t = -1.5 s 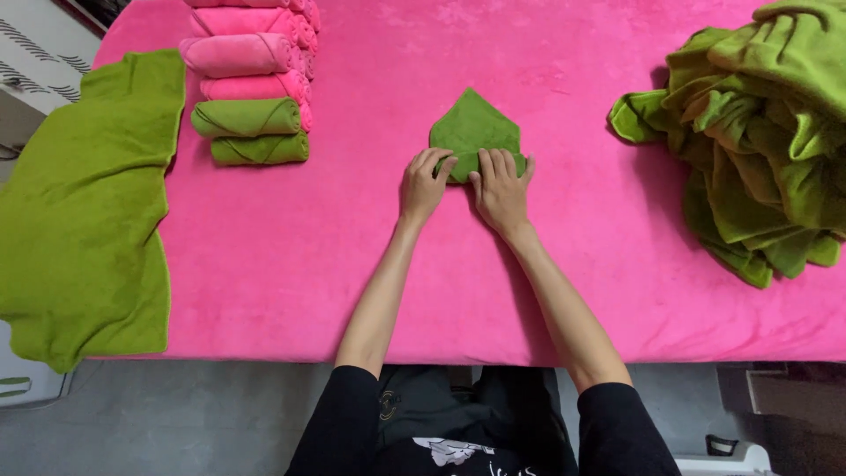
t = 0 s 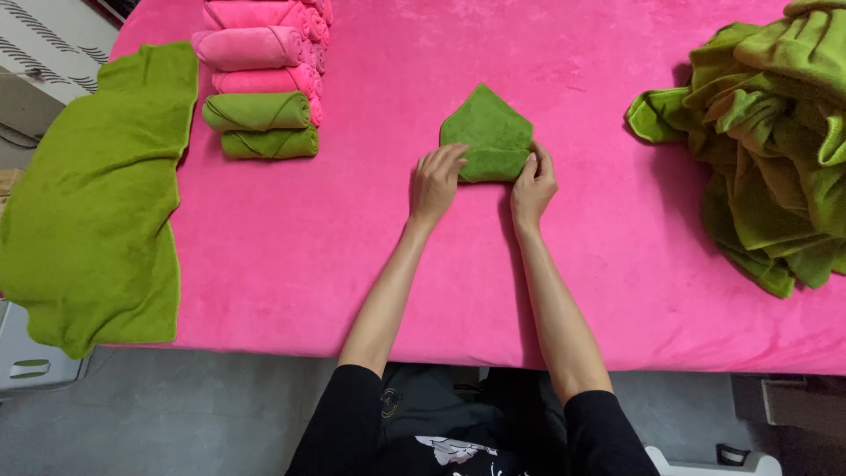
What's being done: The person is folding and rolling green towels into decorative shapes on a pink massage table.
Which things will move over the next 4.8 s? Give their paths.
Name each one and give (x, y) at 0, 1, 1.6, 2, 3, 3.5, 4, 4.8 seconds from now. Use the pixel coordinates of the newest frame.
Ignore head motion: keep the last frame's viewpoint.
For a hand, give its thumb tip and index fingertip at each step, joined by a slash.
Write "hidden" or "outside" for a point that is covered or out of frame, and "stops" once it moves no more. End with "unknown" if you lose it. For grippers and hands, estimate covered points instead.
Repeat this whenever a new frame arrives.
green towel: (486, 139) (488, 137) (485, 138) (483, 136) (481, 127) (482, 122) (496, 116) (499, 104)
left hand: (467, 159)/(469, 148) (485, 165)/(476, 151) (457, 141)/(460, 139) (461, 173)/(456, 141) (458, 123)/(445, 137) (449, 113)/(441, 124) (444, 109)/(439, 112) (477, 118)/(449, 89)
right hand: (534, 155)/(535, 138) (531, 141)/(524, 144) (465, 173)/(484, 143) (465, 166)/(483, 140) (466, 123)/(483, 125) (464, 130)/(480, 117) (476, 95)/(491, 107) (489, 74)/(504, 88)

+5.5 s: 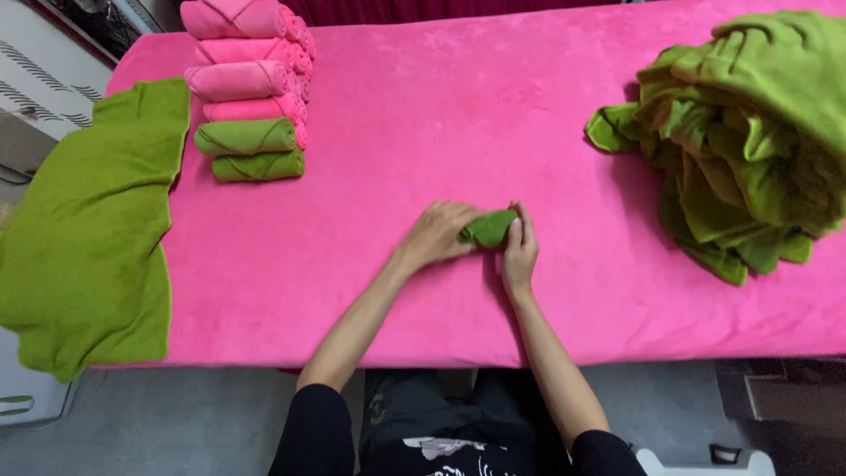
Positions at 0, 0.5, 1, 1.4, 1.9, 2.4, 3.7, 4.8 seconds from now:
green towel: (481, 229) (481, 275) (481, 283) (479, 283) (479, 281) (475, 282) (475, 278) (483, 281)
left hand: (473, 248)/(484, 217) (474, 296)/(484, 263) (469, 277)/(482, 273) (468, 269)/(473, 266) (466, 282)/(472, 281) (470, 300)/(467, 290) (480, 254)/(475, 253) (484, 295)/(497, 281)
right hand: (517, 220)/(519, 201) (515, 263)/(512, 258) (514, 268)/(508, 258) (510, 273)/(517, 262) (470, 294)/(475, 283) (474, 294)/(480, 273) (491, 267)/(491, 263) (519, 265)/(519, 251)

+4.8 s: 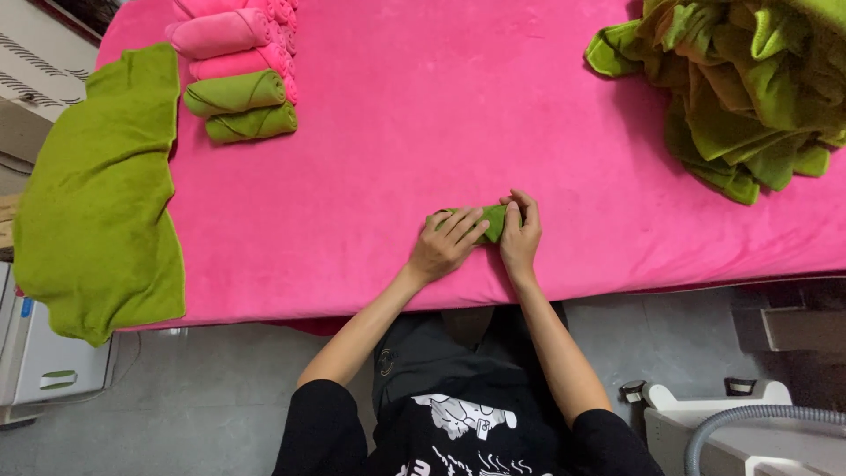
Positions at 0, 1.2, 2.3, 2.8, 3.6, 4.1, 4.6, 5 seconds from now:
left hand: (479, 237)/(490, 221) (479, 242)/(479, 221) (442, 228)/(443, 218) (443, 231)/(445, 219) (476, 245)/(476, 221) (477, 248)/(478, 221) (477, 226)/(477, 221) (479, 235)/(479, 221)
right hand: (512, 204)/(511, 190) (493, 208)/(501, 197) (478, 215)/(492, 200) (480, 214)/(491, 203) (481, 213)/(492, 206) (514, 213)/(507, 202) (501, 213)/(507, 199) (505, 212)/(506, 202)

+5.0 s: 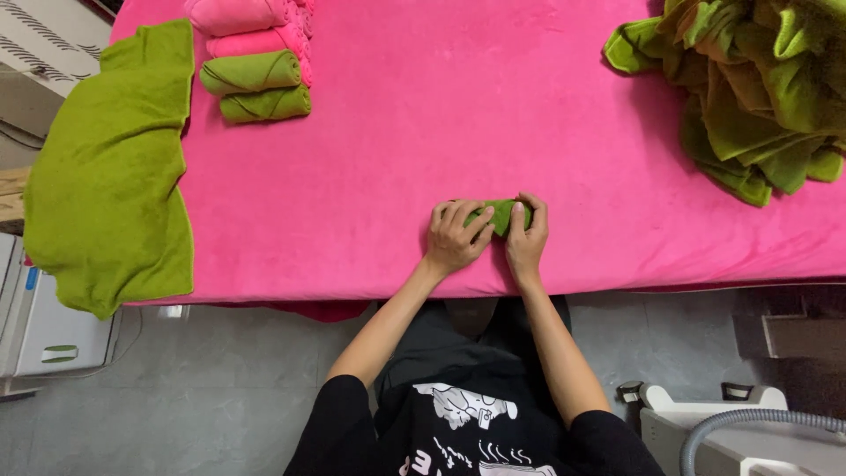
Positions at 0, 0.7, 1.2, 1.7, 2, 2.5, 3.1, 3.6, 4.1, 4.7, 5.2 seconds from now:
green towel: (486, 218) (486, 207) (487, 197) (487, 212) (487, 204) (475, 173) (472, 157) (466, 150) (475, 155) (480, 177) (481, 171)
left hand: (493, 224)/(493, 211) (489, 221)/(490, 195) (488, 212)/(490, 185) (493, 213)/(491, 201) (483, 173)/(490, 172) (437, 163)/(441, 156) (445, 147)/(441, 137) (447, 146)/(455, 134) (469, 171)/(474, 133) (486, 208)/(477, 158) (480, 211)/(482, 145)
right hand: (520, 202)/(521, 192) (517, 203)/(528, 183) (519, 205)/(536, 181) (509, 225)/(510, 214) (477, 224)/(484, 207) (458, 165)/(470, 157) (459, 144)/(469, 150) (452, 142)/(457, 133) (491, 172)/(482, 134) (491, 183)/(487, 162) (482, 189)/(490, 148)

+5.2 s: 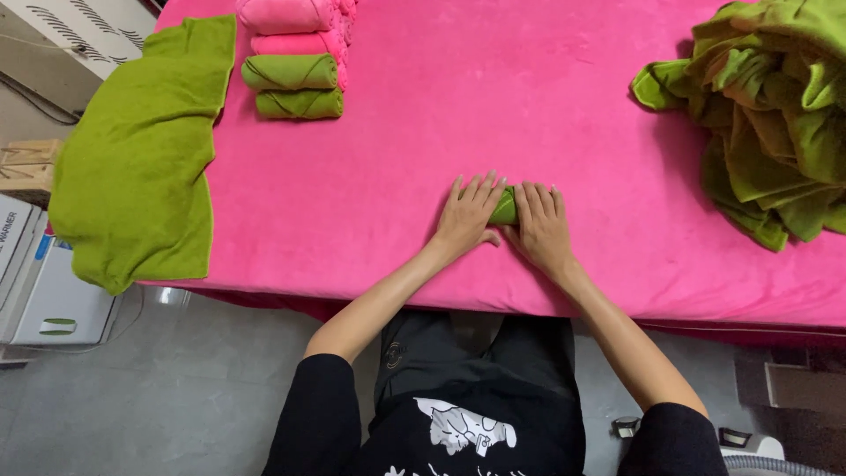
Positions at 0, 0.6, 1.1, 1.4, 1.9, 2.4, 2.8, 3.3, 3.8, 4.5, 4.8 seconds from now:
green towel: (504, 205) (510, 184) (506, 180) (507, 182) (510, 187) (509, 184) (508, 179) (506, 157) (504, 145) stops
left hand: (497, 245)/(507, 180) (499, 201)/(503, 161) (502, 208)/(498, 150) (502, 211)/(502, 157) (506, 204)/(510, 178) (501, 204)/(510, 169) (503, 197)/(508, 167) (501, 160)/(498, 139) (492, 145)/(494, 126) (490, 142)/(487, 136) (493, 142)/(488, 132)
right hand: (502, 223)/(516, 184) (516, 199)/(526, 177) (510, 193)/(520, 165) (511, 198)/(518, 167) (512, 206)/(518, 179) (514, 195)/(518, 171) (515, 184)/(517, 166) (516, 169)/(512, 154) (499, 153)/(510, 129) (506, 151)/(526, 119) (505, 150)/(526, 120)

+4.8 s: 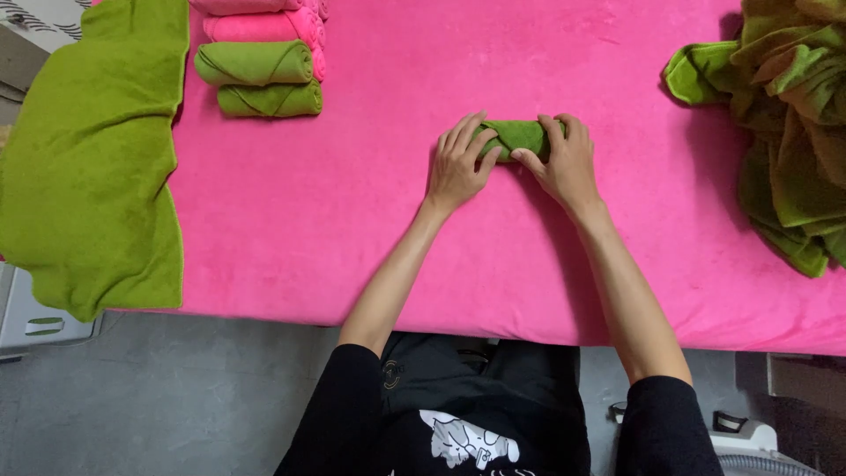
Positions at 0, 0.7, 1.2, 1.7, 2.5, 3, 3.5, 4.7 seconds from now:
green towel: (513, 141) (514, 142) (515, 141) (516, 141) (519, 173) (496, 250) (494, 238) (490, 182)
left hand: (500, 147)/(495, 134) (505, 150)/(496, 133) (503, 151)/(506, 130) (506, 150)/(501, 136) (499, 194)/(515, 161) (479, 255)/(480, 213) (429, 232)/(421, 213) (419, 221)/(414, 204)
right hand: (514, 152)/(540, 116) (515, 152)/(540, 116) (516, 152)/(540, 118) (517, 153)/(540, 118) (524, 179)/(545, 145) (477, 277)/(482, 246) (476, 238)/(476, 215) (471, 155)/(483, 173)

